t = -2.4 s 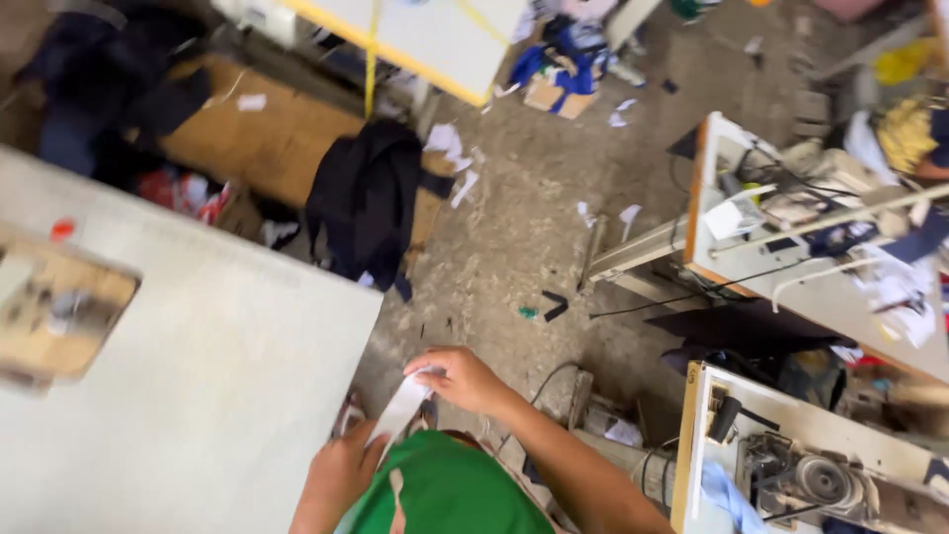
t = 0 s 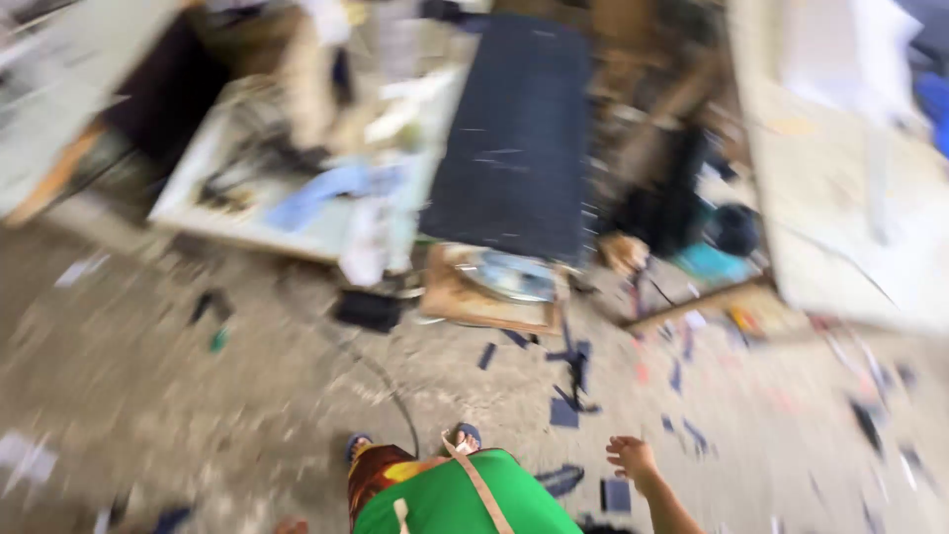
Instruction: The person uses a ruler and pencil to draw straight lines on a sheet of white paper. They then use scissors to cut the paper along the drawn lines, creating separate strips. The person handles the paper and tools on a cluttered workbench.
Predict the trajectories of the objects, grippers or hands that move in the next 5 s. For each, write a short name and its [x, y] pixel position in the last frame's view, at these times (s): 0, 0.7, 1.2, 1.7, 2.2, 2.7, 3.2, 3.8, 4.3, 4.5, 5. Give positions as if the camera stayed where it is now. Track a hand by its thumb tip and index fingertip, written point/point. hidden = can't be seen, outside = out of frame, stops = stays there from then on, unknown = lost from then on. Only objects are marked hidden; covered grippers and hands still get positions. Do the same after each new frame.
white paper sheet: hidden [875, 271] [875, 271] [875, 271] [906, 254] [929, 246] [923, 251] [931, 248] [927, 244] [932, 240] [910, 257]
metal L-shaped ruler: hidden [868, 196] [868, 196] [868, 196] [867, 171] [881, 159] [881, 159] [881, 159] [881, 159] [867, 175] [880, 226]
long curved white paper strip: hidden [873, 238] [873, 238] [873, 238] [873, 238] [873, 238] [873, 238] [754, 186] [793, 153] stops

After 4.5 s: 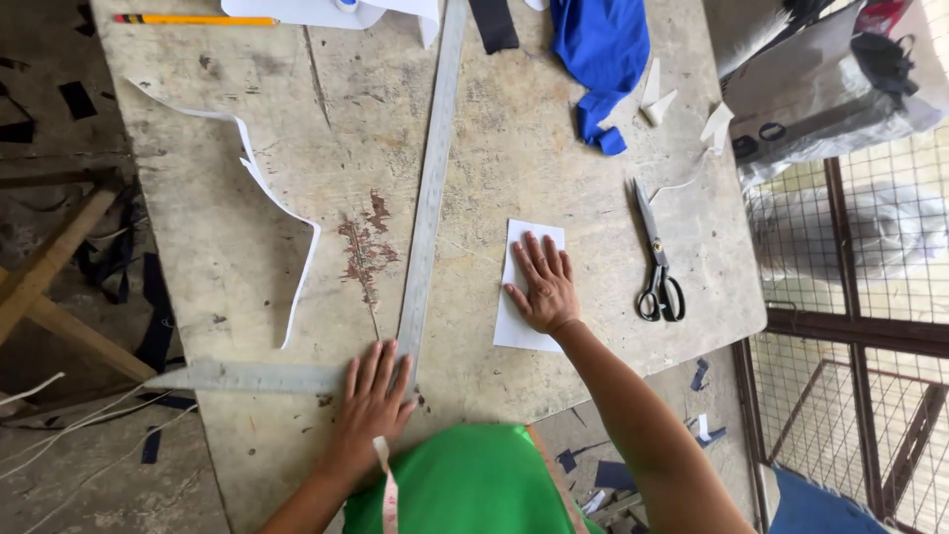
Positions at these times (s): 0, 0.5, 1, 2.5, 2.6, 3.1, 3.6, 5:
white paper sheet: [531, 285] [509, 312] [507, 333] [492, 277] [489, 273] [490, 263] stops
metal L-shaped ruler: [430, 193] [462, 276] [459, 272] [467, 272] [463, 268] [459, 235] [466, 221] [465, 234]
yellow pencil: [196, 19] [196, 19] hidden hidden hidden hidden hidden [237, 48]
left hand: [417, 403]/[409, 355] [456, 458]/[458, 426] [452, 459]/[441, 436] [463, 461]/[458, 409] [467, 414]/[463, 365] [472, 350]/[467, 291] [474, 355]/[464, 290] [217, 72]/[212, 51]
right hand: [507, 286]/[516, 241] [495, 310]/[498, 268] [499, 332]/[500, 292] [468, 271]/[475, 229] [464, 266]/[472, 225] [460, 254]/[474, 210] [464, 253]/[470, 212] [473, 255]/[477, 215]

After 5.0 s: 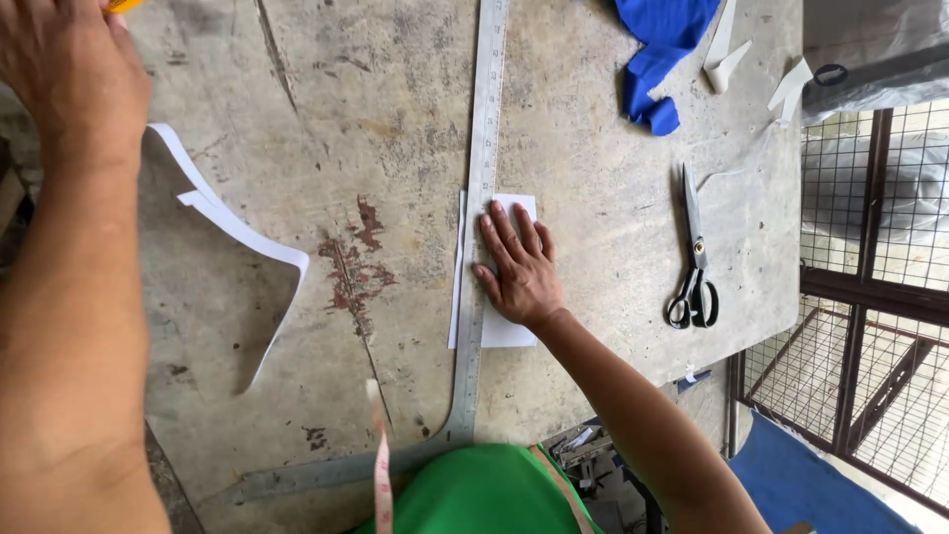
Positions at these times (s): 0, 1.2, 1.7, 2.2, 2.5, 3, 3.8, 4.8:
white paper sheet: [495, 271] [509, 290] stops
metal L-shaped ruler: [479, 208] [479, 208] [479, 208] [479, 208] [479, 208] [479, 208] [479, 208] [459, 235]
yellow pencil: [122, 6] [449, 344] [443, 334] [452, 326] [462, 260] [458, 255] [470, 292] [529, 237]
left hand: [112, 24]/outside [454, 369]/[443, 329] [445, 355]/[442, 319] [454, 340]/[455, 308] [464, 277]/[465, 246] [461, 268]/[460, 239] [471, 333]/[492, 309] [471, 344]/[478, 301]
right hand: [476, 269]/[482, 219] [462, 341]/[476, 226] [465, 344]/[477, 226] [465, 346]/[476, 228] [462, 344]/[476, 228] [461, 342]/[475, 227] [467, 330]/[477, 227] [524, 229]/[530, 217]

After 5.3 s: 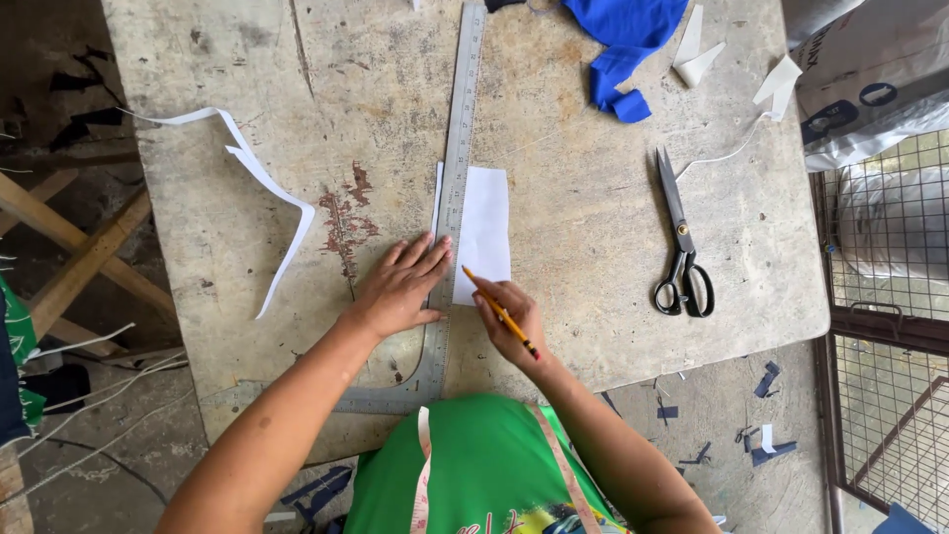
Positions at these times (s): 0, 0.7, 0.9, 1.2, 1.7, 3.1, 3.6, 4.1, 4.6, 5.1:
metal L-shaped ruler: [452, 203] [449, 200] [447, 202] [448, 204] [448, 208] [474, 213] [473, 208] [473, 209] [474, 207] [454, 203]
yellow pencil: [501, 313] [491, 228] [493, 197] [491, 243] [521, 288] [522, 279] [510, 308] [511, 218] [509, 304] [504, 311]
left hand: [439, 319]/[450, 258] [440, 319]/[448, 258] [438, 319]/[447, 259] [441, 319]/[449, 258] [439, 318]/[450, 256] [464, 325]/[474, 264] [462, 322]/[474, 263] [467, 324]/[474, 265] [469, 323]/[476, 264] [449, 315]/[454, 256]
right hand: [477, 295]/[472, 279] [476, 215]/[470, 205] [477, 183]/[474, 172] [473, 228]/[468, 226] [502, 287]/[503, 255] [500, 273]/[504, 241] [489, 293]/[492, 271] [496, 204]/[494, 195] [490, 284]/[486, 285] [489, 303]/[492, 277]

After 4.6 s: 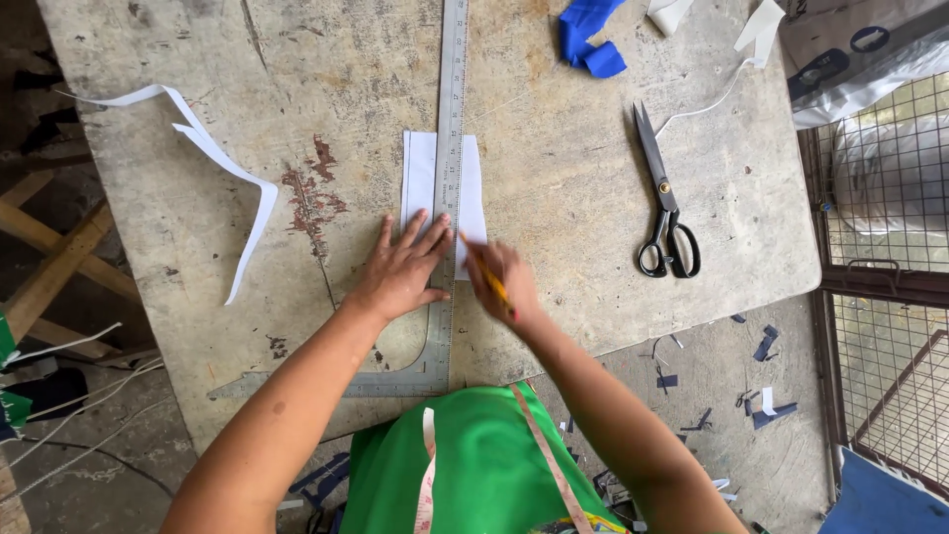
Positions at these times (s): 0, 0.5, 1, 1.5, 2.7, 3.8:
white paper sheet: [443, 205] [447, 209] [474, 249] [470, 292] [466, 280] [448, 307]
metal L-shaped ruler: [448, 178] [427, 175] [345, 131] stops
yellow pencil: [488, 276] [484, 284] [495, 331] [540, 257] [534, 281] [560, 243]
left hand: [449, 298]/[452, 236] [428, 291]/[428, 229] [451, 287]/[464, 267] [459, 331]/[455, 316] [447, 324]/[413, 322] [469, 320]/[461, 310]
right hand: [466, 256]/[464, 257] [468, 276]/[469, 249] [476, 327]/[485, 294] [514, 260]/[525, 223] [518, 296]/[516, 260] [557, 264]/[570, 272]

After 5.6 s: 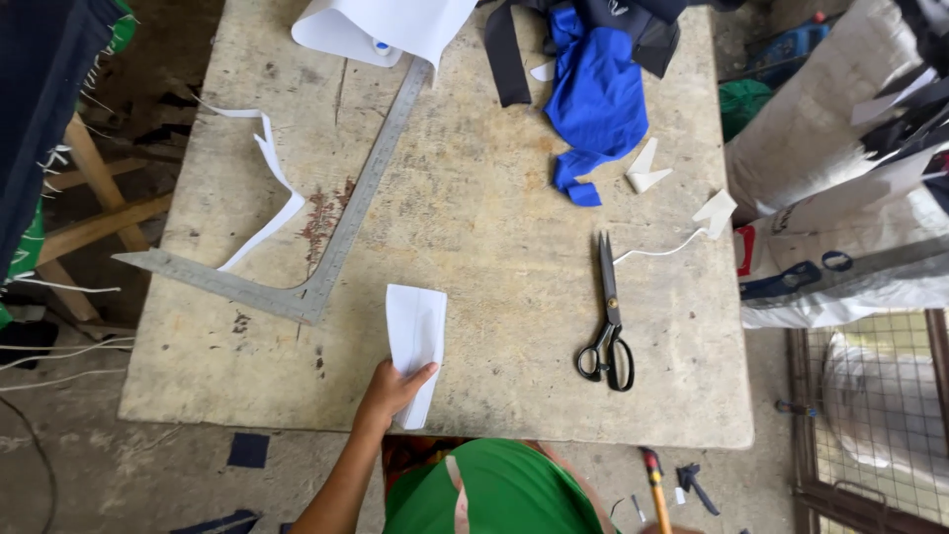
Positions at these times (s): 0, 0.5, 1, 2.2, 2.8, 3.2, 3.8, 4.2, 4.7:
white paper sheet: [415, 347] [415, 347] [414, 353] [412, 347] [398, 294] [421, 283] [480, 317] [475, 303] [381, 210]
black-handled scissors: [611, 314] [611, 314] [611, 314] [611, 314] [605, 324] [608, 356] [551, 318] [555, 302] [563, 385]
left hand: [438, 361]/[415, 384] [437, 363]/[415, 383] [434, 368]/[420, 370] [431, 364]/[421, 367] [423, 315]/[420, 300] [437, 307]/[440, 291] [502, 357]/[512, 332] [487, 335]/[484, 316] [424, 250]/[398, 208]

